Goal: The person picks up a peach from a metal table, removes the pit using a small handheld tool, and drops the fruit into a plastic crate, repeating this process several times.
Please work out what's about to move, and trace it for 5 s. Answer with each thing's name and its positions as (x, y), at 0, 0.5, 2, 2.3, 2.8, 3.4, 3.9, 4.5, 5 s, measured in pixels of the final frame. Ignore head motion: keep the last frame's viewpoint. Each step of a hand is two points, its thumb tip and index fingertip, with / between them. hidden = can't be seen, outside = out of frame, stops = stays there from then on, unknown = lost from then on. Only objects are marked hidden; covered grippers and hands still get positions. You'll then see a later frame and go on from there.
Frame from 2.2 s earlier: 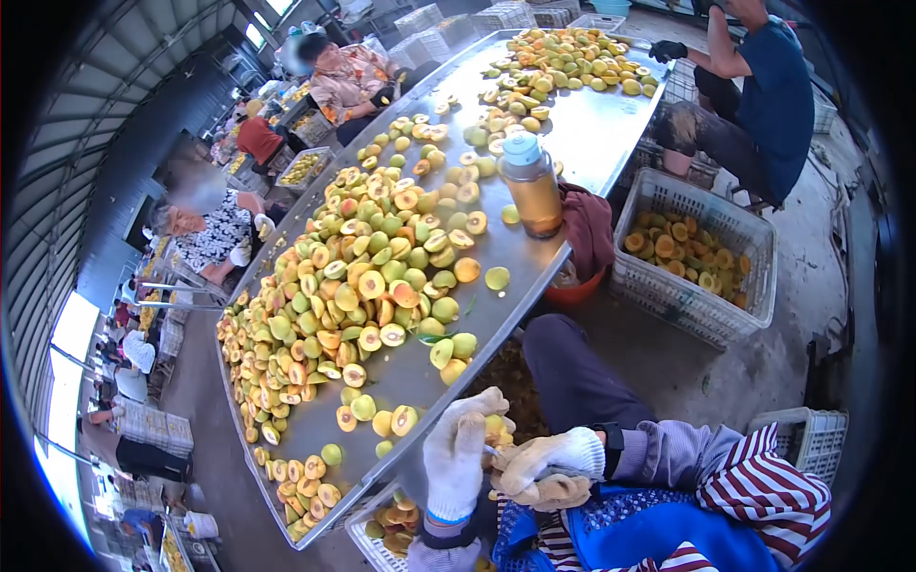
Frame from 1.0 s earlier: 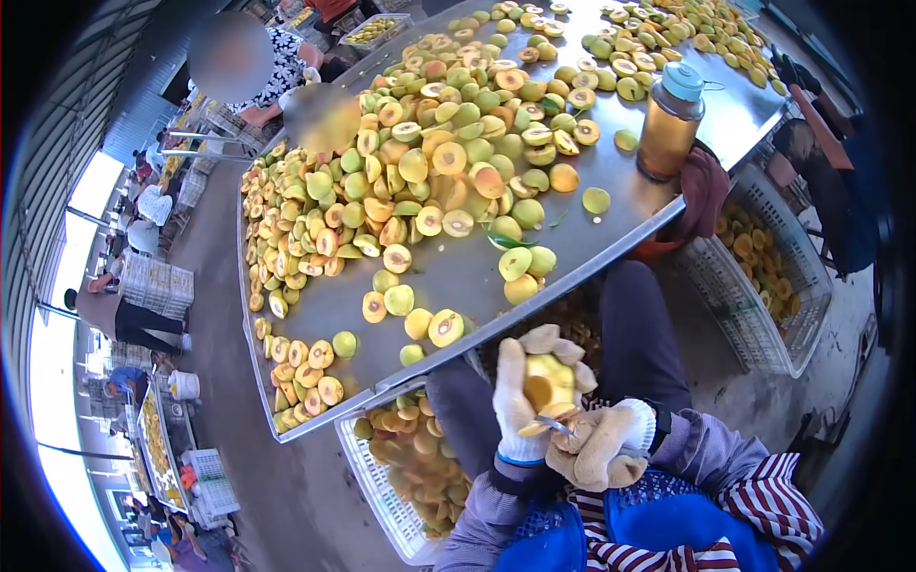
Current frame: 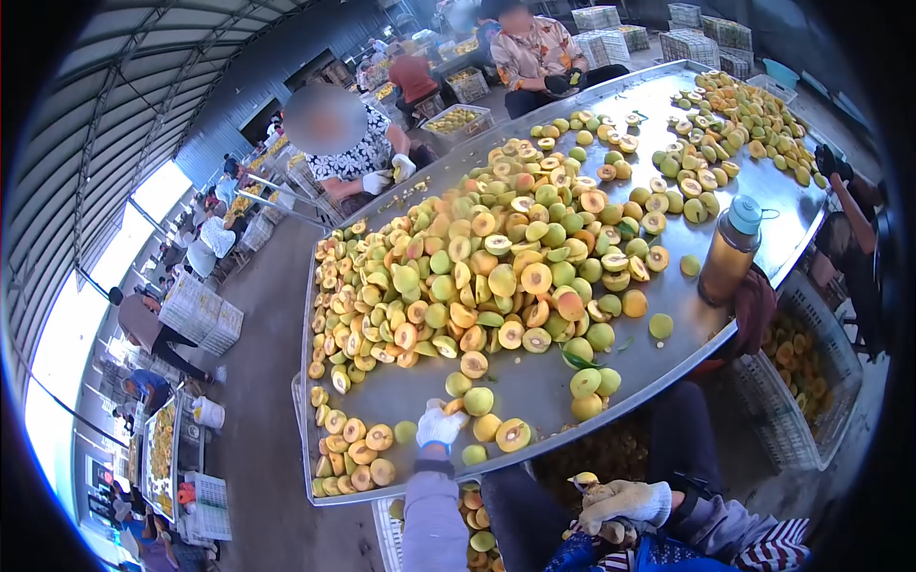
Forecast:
small metal pitting tool: (580, 482) (591, 478) (611, 482) (608, 484) (608, 489) (603, 493) (607, 498) (608, 492) (607, 488)
orange-yellow peach half: (452, 408) (527, 423) (584, 465) (580, 472) (579, 480) (566, 487) (571, 493) (579, 494) (580, 496)
left hand: (465, 414)/(443, 409) (527, 419)/(529, 404) (610, 470)/(585, 437) (612, 477)/(586, 444) (609, 485)/(584, 448) (597, 493)/(572, 461) (603, 507)/(576, 465) (611, 495)/(583, 466) (618, 499)/(580, 463)
right hand: (581, 520)/(590, 527) (587, 508)/(593, 514) (606, 501)/(613, 485) (600, 503)/(611, 489) (598, 509)/(612, 495) (593, 514)/(608, 500) (600, 521)/(611, 504) (604, 513)/(620, 500) (607, 509)/(622, 496)

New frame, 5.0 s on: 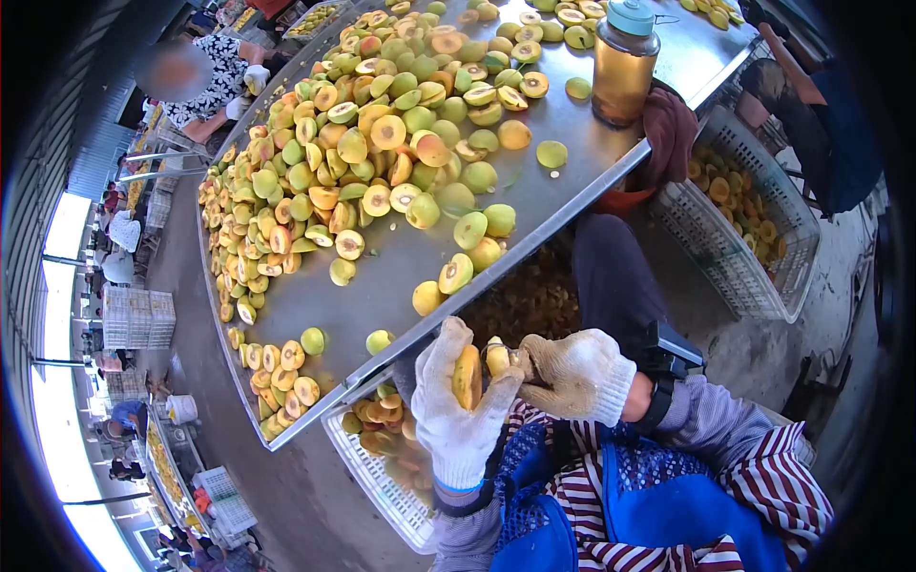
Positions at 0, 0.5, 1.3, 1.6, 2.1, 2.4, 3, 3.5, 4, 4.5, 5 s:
small metal pitting tool: (510, 357) (515, 357) (497, 384) (501, 383) (514, 405) (511, 429) (495, 357) (491, 329) (496, 342) (500, 358) (508, 343)
orange-yellow peach half: (468, 376) (495, 371) (477, 376) (487, 364) (478, 372) (473, 375) hidden hidden hidden hidden hidden
golden peach half: (428, 297) (428, 297) (428, 297) (428, 297) (428, 297) (428, 297) (413, 288) (451, 316) (482, 329) (495, 335) (495, 336)
left hand: (521, 373)/(453, 331) (498, 360)/(477, 340) (417, 377)/(462, 333) (440, 351)/(478, 323) (489, 395)/(508, 346) (399, 350)/(453, 336) (415, 287)/(404, 275) (393, 291)/(455, 271) (428, 300)/(480, 284) (440, 302)/(495, 290) (432, 307)/(494, 289)
right hand: (517, 387)/(534, 367) (516, 374)/(537, 361) (497, 423)/(490, 409) (503, 426)/(522, 438) (531, 432)/(540, 462) (549, 448)/(546, 464) (503, 400)/(523, 412) (492, 368)/(496, 367) (499, 386)/(491, 384) (501, 399)/(488, 392) (507, 380)/(504, 390)

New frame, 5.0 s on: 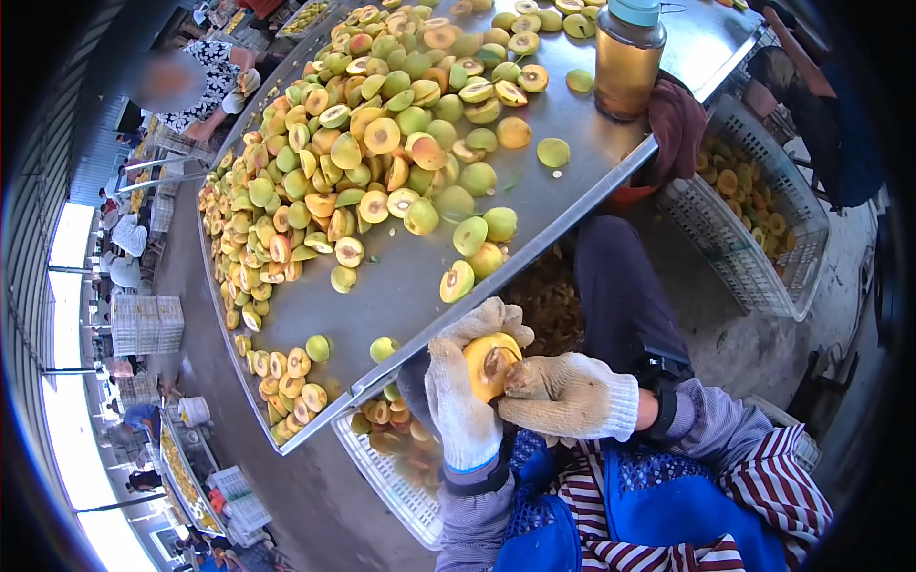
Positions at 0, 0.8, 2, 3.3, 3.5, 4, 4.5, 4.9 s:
small metal pitting tool: (505, 368) (522, 396) (470, 384) (490, 411) (494, 417) (492, 443) (503, 376) (508, 352)
golden peach half: (491, 365) (516, 364) hidden hidden hidden hidden hidden hidden
small green peach half: (384, 350) (384, 350) (386, 329) (473, 393) (491, 399) (475, 386) hidden hidden
large green peach half: (457, 282) (457, 282) (457, 282) (457, 282) (457, 282) (457, 282) (456, 279) (479, 256)
left hand: (424, 343)/(491, 314) (497, 372)/(503, 326) (372, 333)/(376, 302) (430, 408)/(468, 357) (436, 407)/(489, 367) (418, 352)/(469, 350) (462, 285)/(430, 291) (479, 243)/(457, 245)
right hand: (504, 407)/(503, 413) (536, 419)/(542, 438) (476, 426)/(496, 428) (497, 458)/(518, 470) (513, 453)/(526, 471) (525, 463)/(531, 483) (512, 416)/(536, 427) (512, 397)/(520, 396)

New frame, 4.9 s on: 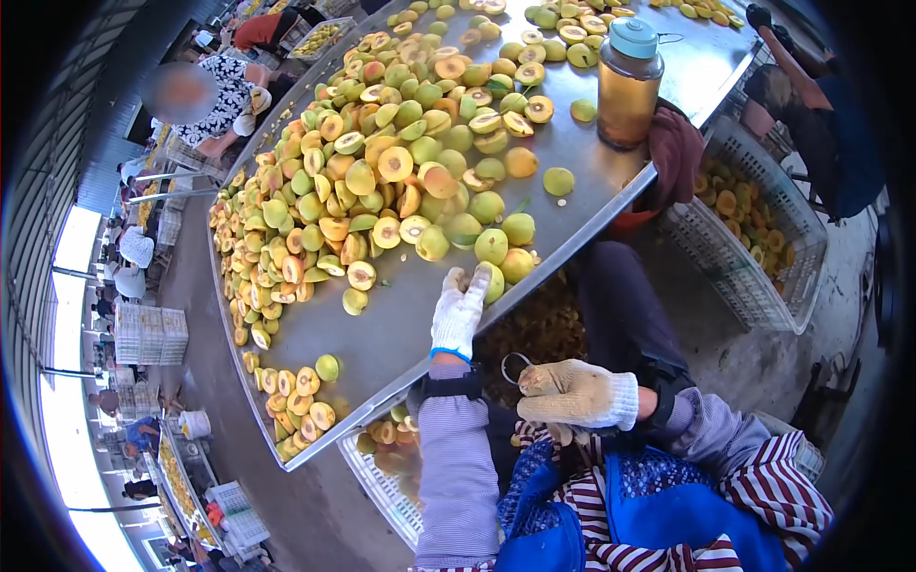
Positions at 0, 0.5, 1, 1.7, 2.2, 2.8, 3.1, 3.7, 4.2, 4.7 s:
small metal pitting tool: (517, 370) (551, 323) (528, 386) (532, 354) (521, 402) (517, 393) (524, 400) (531, 390) (530, 396) (539, 391)
large green peach half: (488, 282) (479, 291) (524, 347) (490, 375) (496, 382) (505, 391) (517, 388) (509, 391) (515, 391) (529, 379)
left hand: (489, 269)/(467, 271) (449, 280)/(448, 257) (489, 331)/(520, 298) (429, 372)/(490, 326) (484, 369)/(516, 339) (449, 391)/(496, 341) (463, 394)/(502, 341) (449, 391)/(499, 338) (454, 394)/(500, 339) (513, 387)/(522, 339)
right hand: (521, 412)/(528, 411) (546, 366)/(549, 369) (524, 428)/(528, 427) (524, 402)/(521, 372) (522, 405)/(513, 371) (524, 433)/(528, 410) (530, 442)/(526, 427) (532, 433)/(528, 424) (535, 437)/(529, 425) (539, 434)/(557, 448)

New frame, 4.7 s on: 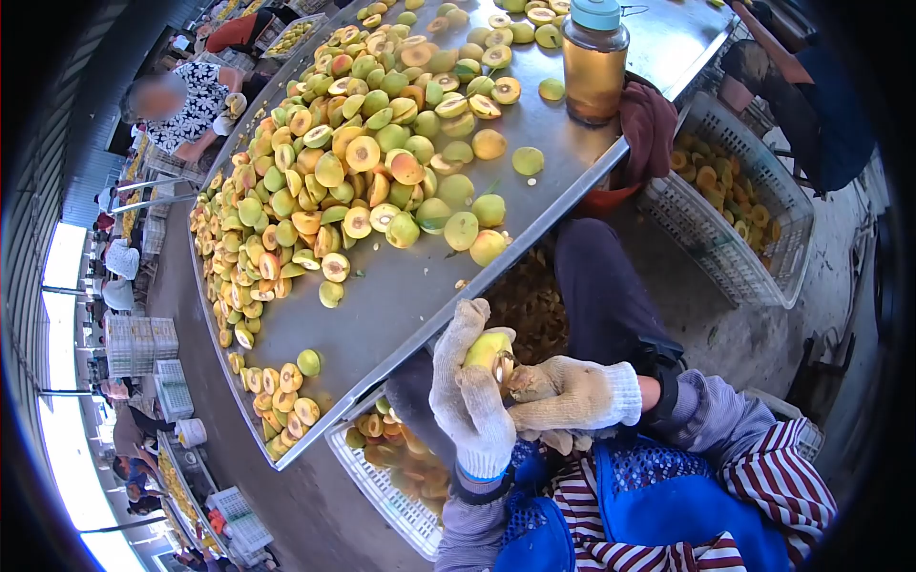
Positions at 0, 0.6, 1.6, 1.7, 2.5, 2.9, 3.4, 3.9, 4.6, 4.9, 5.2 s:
small metal pitting tool: (507, 372) (512, 365) (517, 396) (512, 395) (516, 336) (518, 320) (497, 330) (491, 360) (499, 378) (505, 388) (495, 397)
large green peach half: (490, 357) (506, 353) (528, 368) (520, 368) hidden hidden hidden hidden hidden hidden hidden
green peach half: (488, 210) (488, 210) (488, 210) (488, 210) hidden hidden (452, 314) (483, 351) (498, 361) (501, 363) (479, 379)
yellow-green peach half: (461, 230) (461, 230) (461, 230) (461, 230) (425, 269) (408, 288) (390, 324) stops
left hand: (470, 365)/(483, 317) (476, 342)/(500, 306) (474, 366)/(519, 321) (460, 351)/(511, 314) (496, 219)/(488, 190) (466, 268)/(455, 235) (408, 288)/(454, 266) (421, 339)/(476, 297) (453, 325)/(512, 316) (464, 348)/(503, 324) (499, 382)/(520, 363)
right hand: (508, 416)/(531, 431) (519, 409)/(535, 420) (542, 436)/(534, 445) (531, 425)/(527, 434) (530, 356)/(535, 391) (527, 357)/(540, 373) (502, 370)/(494, 356) (499, 394)/(493, 376) (505, 413)/(519, 428) (516, 423)/(525, 434) (527, 452)/(545, 466)

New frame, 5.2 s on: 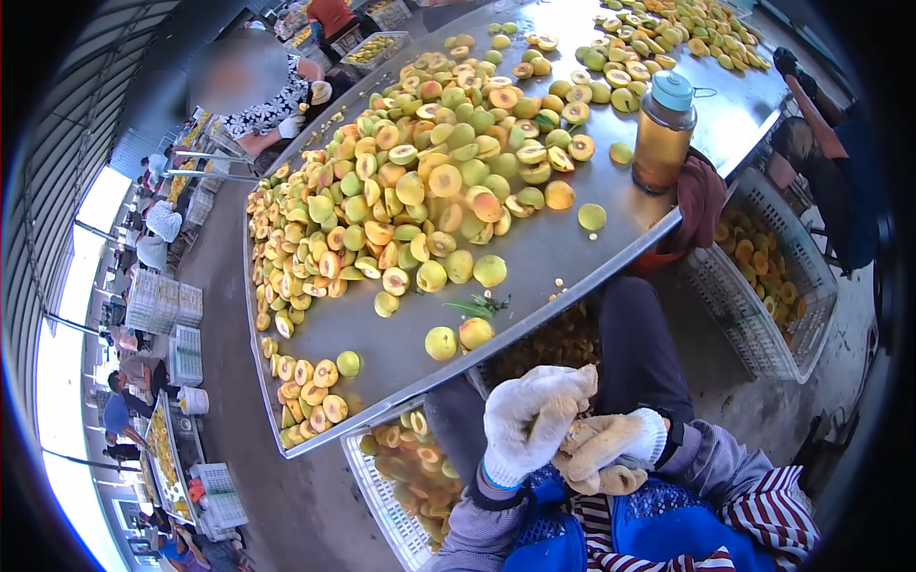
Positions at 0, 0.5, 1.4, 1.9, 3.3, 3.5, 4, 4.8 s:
small metal pitting tool: (545, 417) (529, 426) (515, 407) (509, 414) (518, 426) (522, 424) hidden hidden
green peach half: (533, 399) (493, 419) hidden hidden hidden hidden hidden hidden
yellow-green peach half: (441, 343) (441, 343) (443, 343) (484, 402) (512, 408) (521, 403) hidden hidden
left hand: (563, 398)/(579, 386) (452, 388)/(499, 380) (416, 341)/(433, 321) (439, 386)/(481, 358) (477, 403)/(503, 365) (492, 376)/(518, 367) (510, 392)/(505, 367) (511, 399)/(515, 384)
right hand: (568, 465)/(578, 481) (555, 474)/(567, 477) (523, 445)/(533, 449) (510, 445)/(515, 431) (521, 460)/(537, 472) (523, 465)/(540, 476) (556, 415)/(551, 424) (534, 457)/(539, 468)

